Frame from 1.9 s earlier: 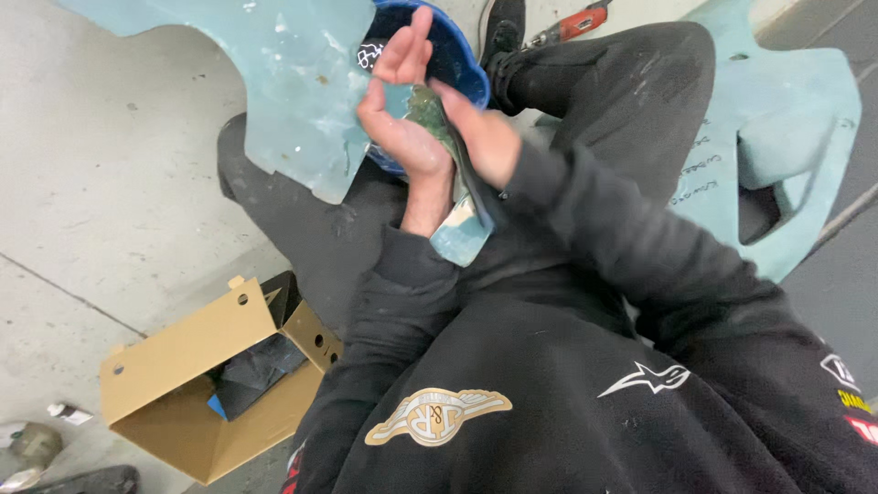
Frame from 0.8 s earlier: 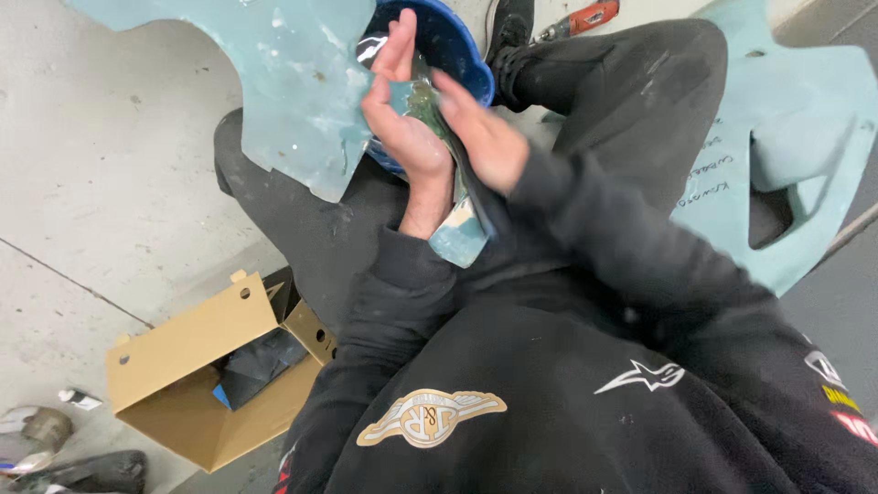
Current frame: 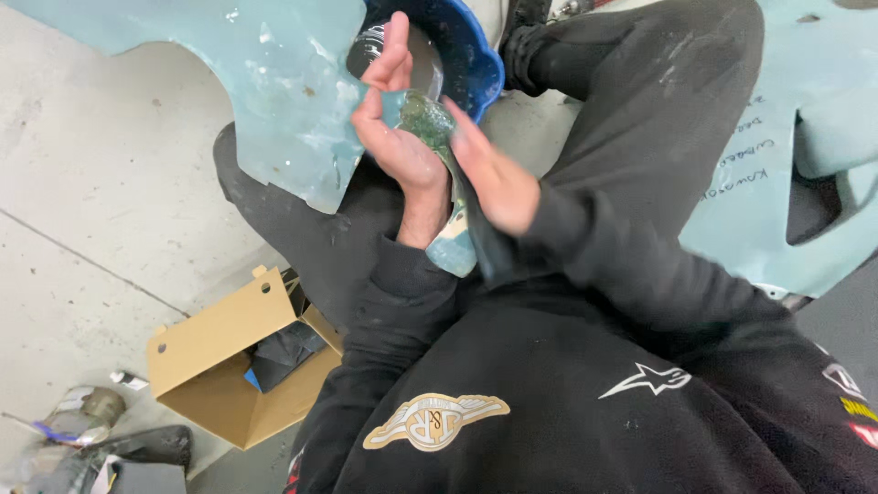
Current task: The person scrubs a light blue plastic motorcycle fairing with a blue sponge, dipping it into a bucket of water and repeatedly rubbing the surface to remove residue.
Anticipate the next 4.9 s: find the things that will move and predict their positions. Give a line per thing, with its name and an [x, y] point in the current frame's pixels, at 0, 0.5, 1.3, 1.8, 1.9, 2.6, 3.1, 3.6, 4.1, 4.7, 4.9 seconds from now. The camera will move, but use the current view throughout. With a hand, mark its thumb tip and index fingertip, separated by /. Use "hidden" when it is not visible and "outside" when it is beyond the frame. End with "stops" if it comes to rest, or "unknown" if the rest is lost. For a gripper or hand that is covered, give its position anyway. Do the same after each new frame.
light blue motorcycle fairing with green patch: [302, 85] [308, 104] [315, 106] [317, 98] [311, 101] [319, 97] [309, 98] [310, 98] [293, 100] [282, 85] [285, 86]
dark blue folded sanding sponge: [483, 226] [469, 171] [486, 202] [493, 189] [503, 253] [497, 210] [495, 237] [494, 252] [483, 243] [498, 114] [467, 90]
left hand: [372, 95]/[410, 54] [379, 101]/[414, 75] [379, 96]/[421, 77] [378, 93]/[422, 67] [372, 95]/[418, 68] [376, 93]/[425, 64] [373, 94]/[418, 84] [379, 95]/[418, 91] [360, 102]/[403, 98] [350, 102]/[390, 80] [351, 96]/[392, 80]
right hand: [459, 140]/[447, 104] [434, 91]/[439, 46] [459, 125]/[464, 83] [464, 114]/[467, 79] [479, 184]/[480, 136] [471, 151]/[485, 114] [479, 169]/[474, 138] [476, 186]/[452, 155] [462, 190]/[445, 176] [491, 86]/[459, 81] [449, 131]/[444, 84]

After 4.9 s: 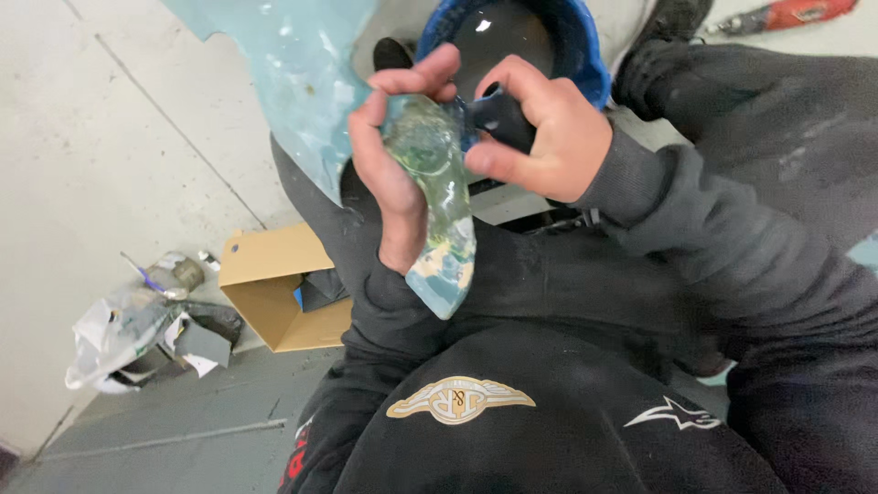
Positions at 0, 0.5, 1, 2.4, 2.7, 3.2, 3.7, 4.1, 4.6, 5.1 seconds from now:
light blue motorcycle fairing with green patch: [313, 80] [316, 67] [315, 69] [319, 66] [319, 63] [312, 56] [308, 43] [312, 50] [312, 38] [310, 48]
dark blue folded sanding sponge: [503, 119] [493, 174] [515, 106] [512, 117] [496, 94] [505, 59] [491, 92] [502, 107] [524, 58] [517, 73]
left hand: [379, 100]/[424, 92] [374, 88]/[429, 86] [384, 94]/[413, 130] [391, 102]/[420, 123] [387, 103]/[427, 124] [381, 126]/[409, 139] [390, 102]/[422, 151] [392, 109]/[426, 155] [385, 90]/[437, 151] [387, 100]/[437, 151]
right hand: [468, 159]/[485, 105] [472, 260]/[477, 158] [497, 122]/[500, 95] [495, 131]/[494, 121] [462, 95]/[465, 112] [470, 71]/[460, 69] [448, 89]/[478, 142] [458, 118]/[475, 140] [488, 55]/[489, 94] [483, 77]/[484, 107]

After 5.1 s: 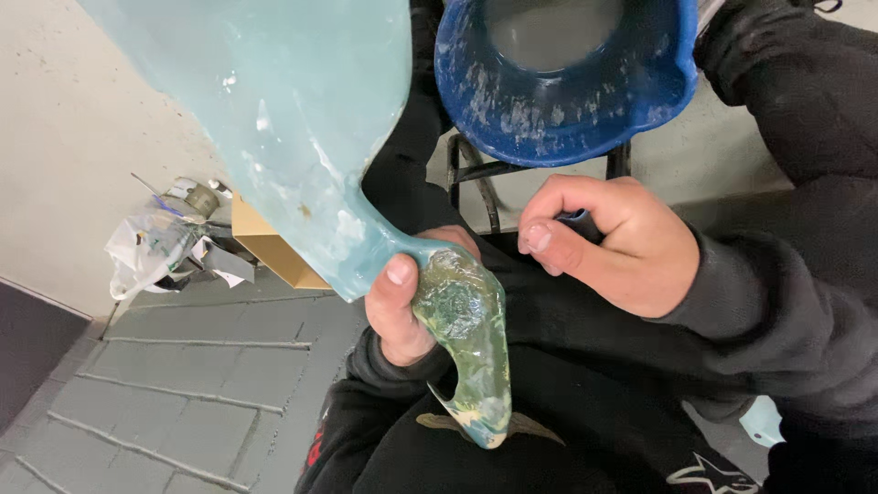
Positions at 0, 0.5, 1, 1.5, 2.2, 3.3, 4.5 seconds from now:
light blue motorcycle fairing with green patch: [307, 172] [307, 175] [311, 172] [310, 173] [310, 174] [325, 187] [399, 249]
dark blue folded sanding sponge: [579, 224] [565, 250] [569, 266] [562, 270] [564, 269] [550, 322] [560, 358]
left hand: [408, 259]/[466, 286] [414, 263]/[457, 284] [411, 261]/[464, 280] [411, 261]/[464, 284] [408, 259]/[464, 284] [395, 256]/[456, 294] [433, 264]/[477, 286]
right hand: [533, 231]/[529, 248] [513, 280]/[515, 270] [510, 304]/[501, 296] [509, 329]/[508, 302] [508, 306]/[498, 296] [505, 370]/[496, 359] [521, 400]/[514, 386]

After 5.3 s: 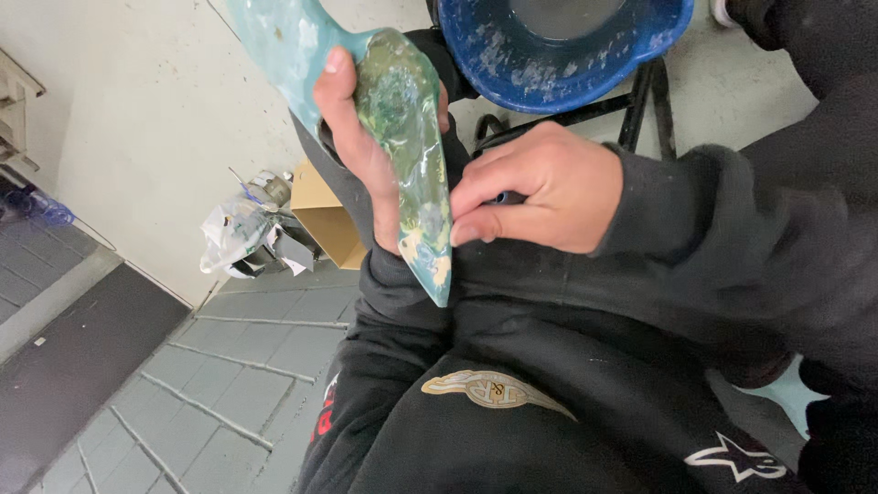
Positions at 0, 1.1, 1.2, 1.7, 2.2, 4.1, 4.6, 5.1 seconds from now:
light blue motorcycle fairing with green patch: [316, 55] [347, 78] [321, 80] [291, 68] [219, 62] outside outside outside
dark blue folded sanding sponge: [508, 199] [480, 169] [450, 161] [420, 36] [367, 36] hidden hidden [128, 73]
left hand: [341, 53]/[411, 103] [327, 200]/[410, 229] [303, 195]/[372, 249] [275, 192]/[331, 235] [211, 195]/[302, 250] [28, 327]/[39, 332] [88, 335]/[83, 339] [92, 333]/[103, 346]
right hand: [456, 237]/[448, 231] [411, 194]/[408, 153] [377, 180]/[379, 150] [354, 37]/[362, 47] [305, 31]/[282, 24] unknown

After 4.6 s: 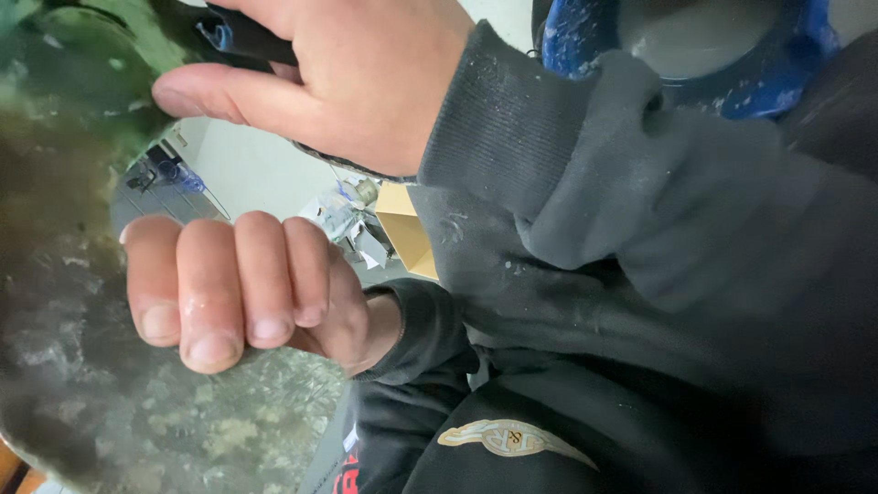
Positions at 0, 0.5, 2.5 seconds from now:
light blue motorcycle fairing with green patch: [62, 178] [76, 170] [318, 145]
left hand: [179, 326]/[174, 333] [182, 326]/[189, 339] [252, 214]/[305, 240]

